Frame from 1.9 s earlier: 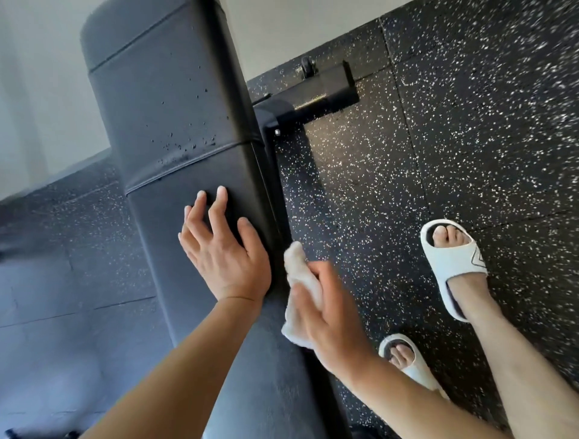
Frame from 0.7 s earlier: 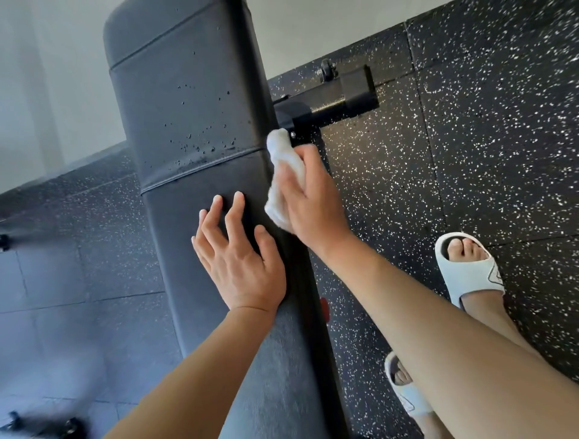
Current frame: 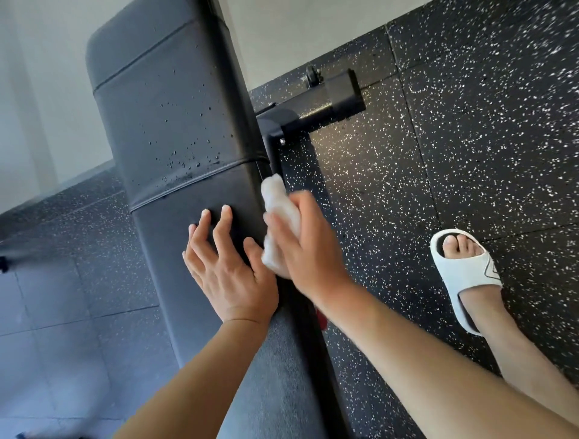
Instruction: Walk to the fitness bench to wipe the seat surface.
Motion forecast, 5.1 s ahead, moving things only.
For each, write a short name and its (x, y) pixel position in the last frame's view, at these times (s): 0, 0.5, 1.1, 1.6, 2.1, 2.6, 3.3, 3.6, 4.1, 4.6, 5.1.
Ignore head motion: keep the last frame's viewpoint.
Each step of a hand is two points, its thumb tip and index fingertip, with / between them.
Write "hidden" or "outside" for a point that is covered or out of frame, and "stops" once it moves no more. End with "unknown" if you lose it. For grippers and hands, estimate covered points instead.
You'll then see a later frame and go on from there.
white cleaning cloth: (279, 222) (312, 335) (295, 273) outside (301, 298) (341, 430) outside (295, 339) (283, 359) (222, 295) (162, 245)
left hand: (245, 243)/(226, 211) (245, 242)/(227, 212) (242, 242)/(227, 212) (259, 340)/(255, 308) (260, 382)/(254, 346) (260, 384)/(253, 347) (260, 384)/(253, 348) (259, 383)/(253, 349) (246, 380)/(219, 365) stops
right hand: (270, 213)/(282, 211) (307, 333)/(311, 325) (291, 265)/(299, 263) outside/(347, 434) (299, 291)/(309, 287) (339, 427)/(344, 413) outside (293, 340)/(307, 330) (288, 376)/(278, 370) (226, 309)/(207, 296) (143, 255)/(143, 235)

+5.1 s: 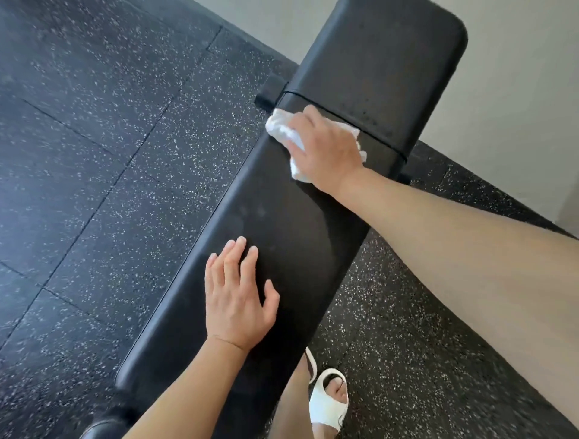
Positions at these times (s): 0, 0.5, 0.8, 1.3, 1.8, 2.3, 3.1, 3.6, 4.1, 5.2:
white cleaning cloth: (303, 140) (330, 170) (276, 127) (376, 172) (308, 80) (339, 102) (382, 123) (318, 87) (325, 76) (320, 80)
left hand: (264, 280)/(249, 251) (255, 268)/(249, 250) (254, 238)/(248, 218) (276, 117)/(278, 129) (262, 111)/(273, 132) (259, 109)/(270, 133) (260, 100)/(271, 127) (259, 109)/(271, 133) stops
right hand: (290, 132)/(295, 119) (325, 178)/(326, 163) (266, 125)/(273, 115) (369, 175)/(374, 172) (300, 83)/(302, 75) (326, 106)/(333, 106) (371, 124)/(372, 125) (307, 94)/(313, 87) (315, 80)/(319, 70) (309, 85)/(316, 79)

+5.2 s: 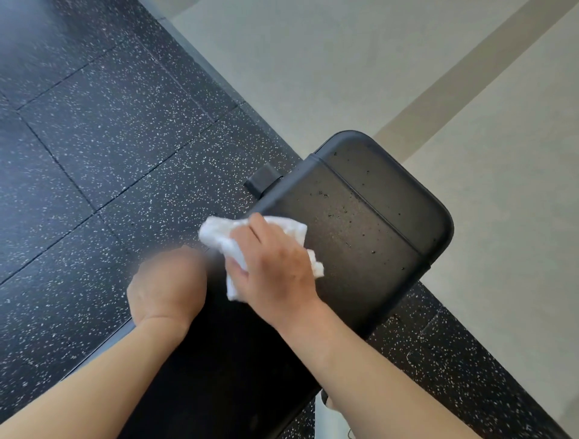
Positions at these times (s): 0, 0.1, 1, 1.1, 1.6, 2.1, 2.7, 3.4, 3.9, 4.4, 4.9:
white cleaning cloth: (252, 246) (271, 284) (368, 271) (349, 246) (299, 250) (278, 185) (288, 171) (235, 212) (236, 214) (299, 206) (399, 253)
left hand: (180, 249)/(185, 284) (180, 248)/(186, 282) (184, 249)/(187, 282) (183, 250)/(186, 283) (184, 249)/(187, 282) (182, 248)/(185, 282) (186, 252)/(185, 282) (187, 252)/(185, 276) (188, 250)/(187, 276) (205, 253)/(214, 245) (306, 304)/(327, 268)
right hand: (235, 250)/(245, 245) (258, 295)/(265, 289) (361, 263)/(367, 264) (338, 235)/(347, 237) (281, 248)/(293, 247) (261, 176)/(272, 178) (274, 155)/(287, 161) (213, 204)/(228, 210) (215, 207)/(231, 212) (285, 202)/(298, 199) (395, 258)/(402, 252)

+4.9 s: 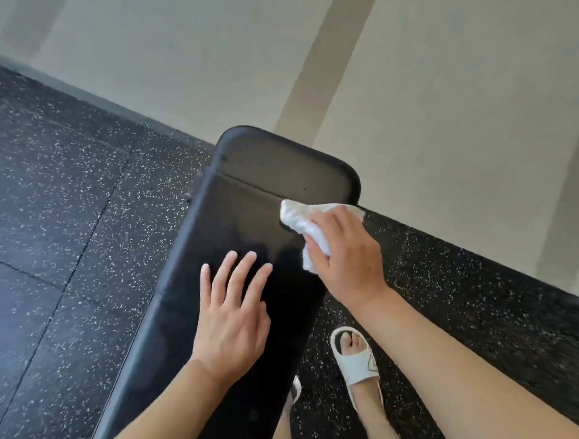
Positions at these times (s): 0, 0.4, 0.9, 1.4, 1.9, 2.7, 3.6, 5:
white cleaning cloth: (315, 226) (304, 298) (318, 305) (340, 234) (313, 261) (239, 196) (197, 193) (272, 224)
left hand: (257, 304)/(263, 265) (257, 302)/(260, 265) (254, 304)/(259, 265) (255, 304)/(260, 265) (255, 303)/(259, 265) (257, 304)/(261, 268) (262, 310)/(265, 265) (206, 242)/(200, 219)
right hand: (313, 233)/(318, 224) (302, 310)/(307, 292) (316, 308)/(324, 298) (344, 229)/(353, 231) (312, 266)/(322, 259) (228, 204)/(220, 201) (180, 195)/(185, 188) (266, 243)/(266, 238)

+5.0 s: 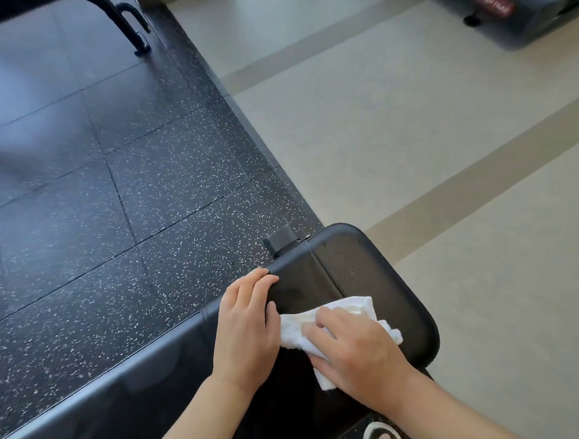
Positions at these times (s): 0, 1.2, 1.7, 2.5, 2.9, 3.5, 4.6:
white cleaning cloth: (330, 328) (383, 320) (333, 244) (334, 241) (388, 317) (371, 301) (318, 231)
left hand: (267, 303)/(274, 280) (286, 283)/(276, 263) (286, 282)/(274, 264) (288, 281)/(276, 264) (287, 283)/(273, 265) (287, 282)/(273, 264) (289, 288)/(280, 265)
right hand: (313, 342)/(317, 338) (379, 331)/(371, 319) (319, 239)/(326, 241) (319, 244)/(326, 242) (392, 319)/(384, 316) (368, 307)/(360, 303) (315, 225)/(323, 230)

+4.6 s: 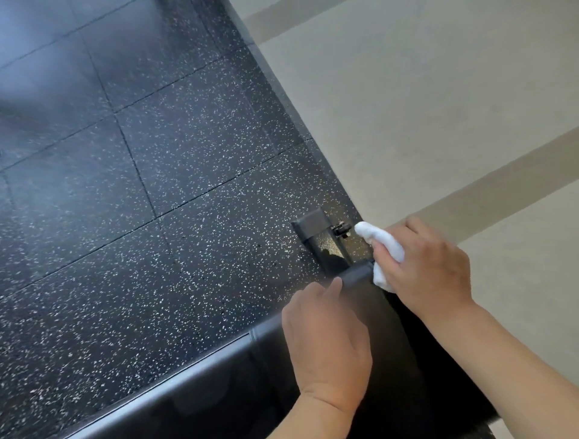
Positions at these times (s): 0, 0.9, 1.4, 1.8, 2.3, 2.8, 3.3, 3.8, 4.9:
white cleaning cloth: (385, 252) (372, 247) (364, 245) (455, 285) (400, 230) (485, 307) (501, 326) (460, 272) (516, 406)
left hand: (350, 317)/(337, 286) (260, 348)/(259, 324) (329, 308)/(327, 287) (394, 256)/(387, 250) (399, 257)/(384, 249) (397, 257)/(382, 248) (394, 256)/(382, 246) (396, 257)/(384, 247) (391, 254)/(385, 249)
right hand: (382, 243)/(392, 251) (357, 242)/(372, 251) (352, 231)/(360, 234) (449, 282)/(460, 288) (393, 220)/(404, 234) (479, 290)/(479, 306) (501, 309)/(491, 324) (464, 259)/(454, 265) (525, 404)/(529, 394)

